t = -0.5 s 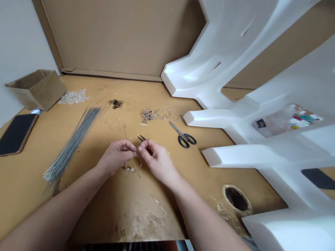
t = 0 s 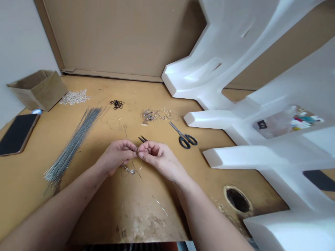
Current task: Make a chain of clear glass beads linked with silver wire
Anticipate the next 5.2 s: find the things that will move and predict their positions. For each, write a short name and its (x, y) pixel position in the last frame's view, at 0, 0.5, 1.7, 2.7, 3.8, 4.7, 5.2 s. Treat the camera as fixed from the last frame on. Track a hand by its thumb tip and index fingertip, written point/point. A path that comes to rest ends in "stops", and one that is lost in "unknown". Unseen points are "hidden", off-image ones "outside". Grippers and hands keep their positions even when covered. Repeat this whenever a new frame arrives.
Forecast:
silver wire chain with clear glass beads: (129, 169) (127, 168) (116, 158) (114, 163) (109, 169) (113, 163) (116, 161)
yellow-handled pliers: (144, 140) (144, 140) (145, 151) (144, 152) (143, 156) (146, 153) (146, 153)
left hand: (137, 154)/(135, 150) (137, 153)/(134, 149) (122, 144)/(123, 139) (125, 146)/(124, 142) (121, 153)/(125, 148) (123, 148)/(125, 144) (123, 148)/(125, 144)
right hand: (138, 153)/(140, 153) (140, 149)/(144, 150) (145, 158)/(159, 161) (144, 162)/(158, 166) (141, 165)/(158, 171) (145, 157)/(154, 167) (148, 153)/(155, 164)

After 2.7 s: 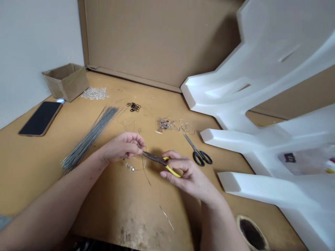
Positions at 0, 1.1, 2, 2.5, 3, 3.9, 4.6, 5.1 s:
silver wire chain with clear glass beads: (130, 166) (126, 171) (128, 165) (130, 164) (135, 162) (141, 162) (140, 161) (132, 160)
yellow-handled pliers: (161, 161) (161, 165) (161, 163) (161, 163) (162, 158) (162, 157) (160, 158) (167, 157)
left hand: (143, 152)/(142, 147) (141, 158)/(144, 153) (141, 153)/(142, 150) (139, 152)/(142, 149) (142, 147)/(141, 144) (144, 146)/(140, 142) (143, 146)/(139, 142) (139, 146)/(137, 142)
right hand: (160, 172)/(174, 179) (156, 174)/(173, 184) (160, 166)/(168, 178) (164, 163)/(169, 175) (161, 161)/(164, 167) (164, 160)/(166, 166) (171, 166)/(165, 168) (164, 162)/(170, 171)

